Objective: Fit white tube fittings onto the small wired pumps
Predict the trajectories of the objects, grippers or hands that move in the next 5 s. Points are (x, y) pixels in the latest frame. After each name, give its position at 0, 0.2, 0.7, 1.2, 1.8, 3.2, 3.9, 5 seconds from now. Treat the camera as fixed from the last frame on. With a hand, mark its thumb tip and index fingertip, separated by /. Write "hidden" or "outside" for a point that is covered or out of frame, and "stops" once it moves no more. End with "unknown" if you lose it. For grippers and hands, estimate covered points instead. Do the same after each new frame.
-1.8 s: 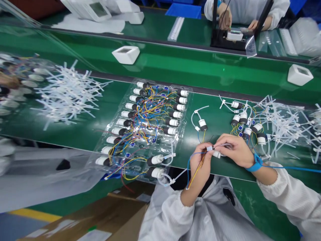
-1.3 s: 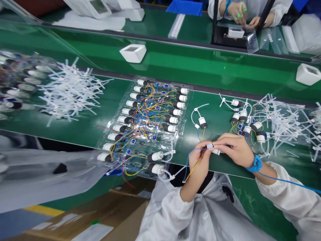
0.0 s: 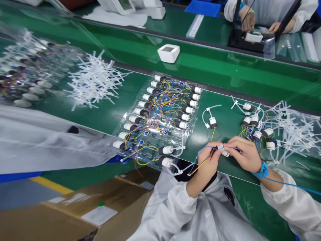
small wired pump with looped tube: (225, 153) (226, 155) (175, 173) (161, 149) (166, 147) (166, 139) (168, 140) (172, 146)
left hand: (221, 148)/(222, 148) (224, 149)/(224, 146) (159, 167)/(168, 164) (163, 138)/(169, 138) (173, 135)/(172, 140) (176, 140)/(175, 139) (169, 144)/(170, 139) (149, 137)/(160, 133)
right hand: (225, 149)/(222, 150) (227, 148)/(224, 147) (221, 155)/(207, 144) (181, 167)/(178, 163) (184, 148)/(185, 145) (175, 132)/(179, 135) (185, 131)/(186, 135) (188, 155)/(200, 160)

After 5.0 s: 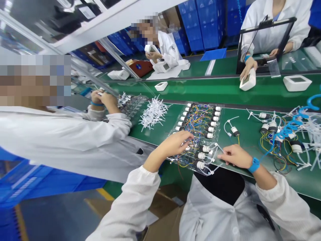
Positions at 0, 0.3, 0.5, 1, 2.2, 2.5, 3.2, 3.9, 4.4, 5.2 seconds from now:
small black and white wired pump: (209, 135) (209, 135) (209, 135) (209, 135) (209, 135) (209, 135) (209, 135) (231, 135) (232, 140) (230, 141)
left hand: (188, 143)/(194, 141) (187, 145)/(192, 143) (187, 143)/(191, 144) (189, 139)/(194, 137) (205, 153)/(209, 151) (197, 142)/(203, 137) (190, 122)/(193, 122) (222, 113)/(225, 116) (198, 125)/(200, 123) (195, 110)/(194, 111)
right hand: (217, 156)/(227, 161) (219, 152)/(213, 142) (218, 153)/(210, 149) (217, 154)/(210, 151) (213, 154)/(208, 153) (213, 158)/(208, 153) (213, 157)/(208, 154) (238, 130)/(222, 129) (233, 135)/(228, 134) (233, 136)/(231, 135)

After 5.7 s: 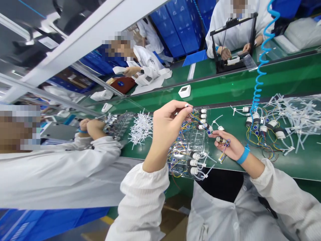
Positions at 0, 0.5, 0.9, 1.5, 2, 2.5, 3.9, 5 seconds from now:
small black and white wired pump: (220, 140) (237, 144) (241, 148) (250, 158) (260, 160) (260, 163) (232, 146) (232, 150)
small black and white wired pump: (209, 129) (237, 120) (239, 115) stops
white cross-shaped tube fitting: hidden hidden hidden hidden hidden hidden outside (249, 147)
left hand: (192, 109)/(191, 110) (230, 101)/(229, 103) (237, 140)/(240, 130) (248, 165)/(252, 161) (253, 165)/(258, 164) (252, 167)/(262, 156) (235, 146)/(238, 144) (238, 150)/(238, 146)
right hand: (219, 133)/(215, 134) (238, 140)/(234, 138) (239, 144)/(238, 144) (249, 157)/(243, 151) (264, 174)/(251, 152) (261, 179)/(248, 148) outside (249, 147)/(247, 146)

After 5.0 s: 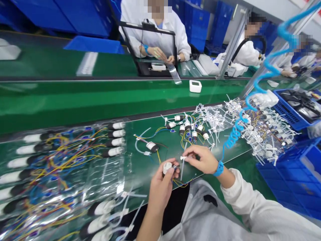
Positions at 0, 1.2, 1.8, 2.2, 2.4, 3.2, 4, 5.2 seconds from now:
small black and white wired pump: (168, 168) (168, 173) (169, 178) (170, 178) (171, 178) (170, 178) (170, 170) (169, 174)
white cross-shaped tube fitting: (183, 159) (180, 167) (181, 171) (182, 171) (182, 171) (182, 171) (181, 162) (179, 166)
left hand: (173, 166)/(173, 160) (179, 168)/(177, 168) (182, 172)/(180, 171) (182, 173)/(181, 172) (182, 172)/(182, 171) (182, 172)/(182, 171) (181, 164)/(178, 163) (180, 168)/(178, 167)
right hand: (183, 159)/(181, 158) (226, 136)/(225, 138) (180, 160)/(182, 159) (179, 160)/(183, 163) (179, 161)/(183, 164) (180, 160)/(184, 162) (231, 139)/(230, 137) (204, 156)/(200, 149)

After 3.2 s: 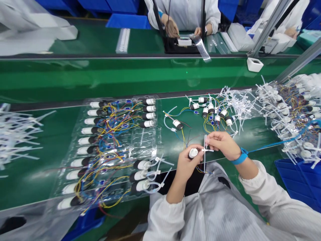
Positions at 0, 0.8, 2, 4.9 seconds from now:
small black and white wired pump: (193, 154) (193, 147) (192, 151) hidden
white cross-shaped tube fitting: (205, 151) (203, 142) (202, 145) hidden
left hand: (204, 151)/(203, 150) (204, 144)/(200, 142) (203, 147)/(200, 146) (223, 159)/(217, 153)
right hand: (205, 140)/(207, 143) (258, 129)/(256, 127) (228, 140)/(224, 134) (197, 121)/(195, 119)

